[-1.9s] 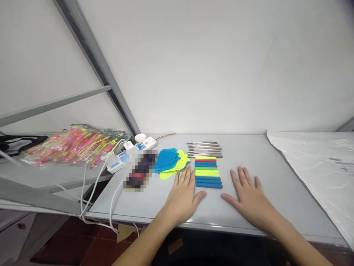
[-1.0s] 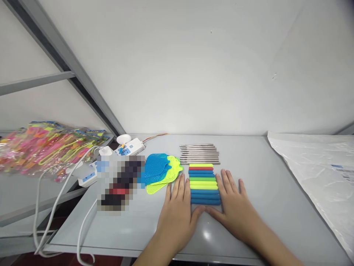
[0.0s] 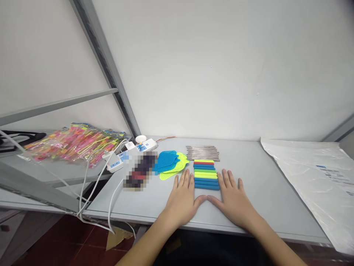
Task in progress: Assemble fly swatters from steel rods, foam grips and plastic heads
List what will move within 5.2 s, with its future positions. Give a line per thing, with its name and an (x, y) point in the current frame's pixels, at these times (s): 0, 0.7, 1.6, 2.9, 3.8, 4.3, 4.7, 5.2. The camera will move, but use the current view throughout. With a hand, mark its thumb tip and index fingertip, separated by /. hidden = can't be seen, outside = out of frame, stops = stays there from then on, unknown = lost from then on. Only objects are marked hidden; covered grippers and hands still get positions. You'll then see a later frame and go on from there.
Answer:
telescopic steel rod: (200, 146) (200, 146) (200, 146) (200, 146) (200, 147) (202, 134) (239, 194) (244, 196)
left hand: (206, 196)/(195, 175) (207, 184)/(197, 166) (197, 194)/(193, 173) (179, 176)/(184, 171) (189, 177)/(191, 179) (189, 178)/(193, 177) (200, 187)/(199, 189) (210, 196)/(209, 190)

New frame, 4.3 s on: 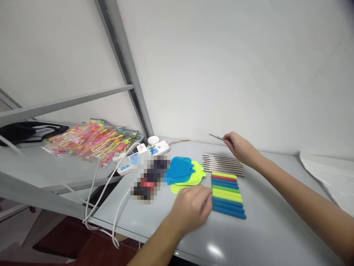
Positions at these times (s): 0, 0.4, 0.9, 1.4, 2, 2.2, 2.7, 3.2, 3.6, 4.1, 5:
telescopic steel rod: (225, 140) (276, 230) (285, 235) (308, 241) (309, 250) (288, 248) (240, 225) (242, 230) (241, 231) (281, 210) (237, 173)
blue foam grip: (229, 213) (229, 213) (232, 211) (233, 220) (232, 209) (224, 199) (214, 193) (224, 198) (205, 190) (214, 207) (203, 207)
left hand: (208, 198)/(213, 198) (223, 213)/(220, 214) (236, 229)/(234, 218) (241, 234)/(240, 225) (240, 217)/(241, 213) (230, 192)/(222, 183) (208, 178)/(213, 188) (236, 188)/(233, 197) (203, 179)/(215, 192) (211, 204)/(208, 210) (208, 215)/(211, 230)
right hand: (226, 142)/(224, 142) (270, 227)/(278, 235) (270, 230)/(287, 244) (276, 224)/(271, 221) (271, 230)/(275, 238) (253, 228)/(258, 236) (238, 227)/(234, 232) (230, 221)/(225, 213) (233, 227)/(231, 235) (276, 208)/(254, 214) (231, 171)/(221, 186)

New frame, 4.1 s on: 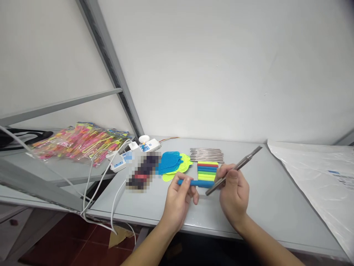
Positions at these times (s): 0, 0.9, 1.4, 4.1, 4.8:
telescopic steel rod: (233, 171) (204, 149) (196, 157) (187, 174) (212, 188)
blue foam grip: (196, 183) (187, 186) (188, 190) hidden hidden
blue plastic swatter head: (170, 162) (170, 162) (170, 162) (199, 135) (241, 157)
left hand: (191, 178)/(190, 184) (190, 187)/(193, 199) (191, 190)/(195, 199) (186, 177)/(195, 193) (208, 192)/(213, 208)
right hand: (231, 170)/(219, 178) (200, 149)/(196, 162) (193, 152)/(192, 166) (202, 134)/(206, 140) (237, 165)/(238, 174)

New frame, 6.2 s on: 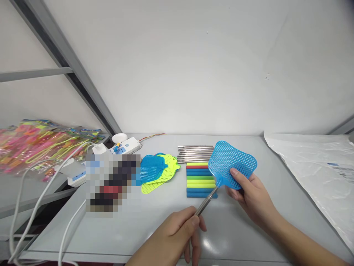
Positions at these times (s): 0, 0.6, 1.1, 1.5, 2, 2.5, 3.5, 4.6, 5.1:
telescopic steel rod: (205, 203) (201, 204) (202, 214) (213, 199) (227, 198) (232, 171) (228, 173) (249, 158) (260, 154)
blue foam grip: hidden hidden (184, 253) (184, 257) (182, 258) (176, 218) (166, 225) hidden hidden
blue plastic swatter head: (231, 165) (227, 167) (221, 173) (231, 164) (265, 152) (299, 121) (288, 119) (317, 103) (347, 92)
left hand: (198, 215)/(204, 233) (198, 212)/(202, 237) (209, 202)/(218, 219) (217, 193)/(218, 213) (228, 204)/(227, 223) (237, 174)/(224, 189) (211, 188)/(209, 206) (213, 186)/(207, 204) (213, 187)/(210, 206)
right hand: (231, 169)/(236, 183) (223, 175)/(228, 187) (221, 178)/(229, 196) (232, 168)/(243, 187) (250, 163)/(245, 180) (265, 133)/(259, 146) (243, 150)/(232, 164) (263, 138)/(256, 150) (259, 141)/(255, 156)

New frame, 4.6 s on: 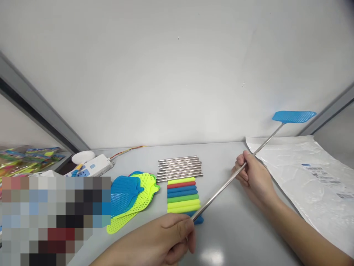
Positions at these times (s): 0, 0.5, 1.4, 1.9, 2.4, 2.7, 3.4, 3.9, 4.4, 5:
telescopic steel rod: (233, 177) (245, 171) (253, 170) (247, 168) (243, 181) (223, 171) (211, 177) (200, 177) (203, 187) (205, 185)
blue foam grip: hidden hidden (150, 199) (158, 199) (167, 207) (158, 195) (169, 200) (171, 198) (173, 208) (179, 204)
blue plastic swatter head: (294, 117) (321, 106) (319, 127) (318, 139) (314, 152) (279, 145) (254, 148) (235, 146) (250, 158) (240, 161)
left hand: (195, 221)/(190, 245) (195, 222)/(193, 248) (170, 192)/(164, 205) (174, 194)/(170, 204) (184, 201)/(178, 214) (173, 190)/(169, 202) (178, 193)/(175, 209) (176, 189)/(176, 208) (179, 194)/(180, 215) (179, 200)/(182, 204)
right hand: (246, 150)/(240, 163) (243, 155)/(240, 172) (245, 161)/(232, 170) (261, 152)/(244, 156) (229, 173)/(207, 175) (253, 152)/(236, 152) (237, 157)/(225, 155) (233, 157)/(216, 158) (243, 160)/(242, 164) (238, 159)/(241, 169)

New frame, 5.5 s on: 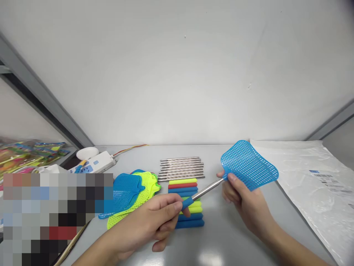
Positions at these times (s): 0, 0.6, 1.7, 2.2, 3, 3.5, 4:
telescopic steel rod: (209, 188) (235, 210) (202, 185) (220, 186) (245, 188) (239, 177) (238, 175)
blue foam grip: (181, 206) (252, 251) (230, 204) (244, 209) (265, 217) (258, 204) (255, 202)
blue plastic swatter head: (248, 166) (210, 156) (153, 161) (184, 199) (224, 159) (223, 155) (222, 154)
left hand: (183, 202)/(185, 216) (197, 232)/(208, 252) (134, 167)/(131, 173) (172, 200)/(174, 173) (179, 197)/(183, 179) (182, 206)/(188, 195) (184, 208)/(189, 210)
right hand: (230, 175)/(222, 178) (222, 183)/(229, 210) (231, 217)/(222, 205) unknown

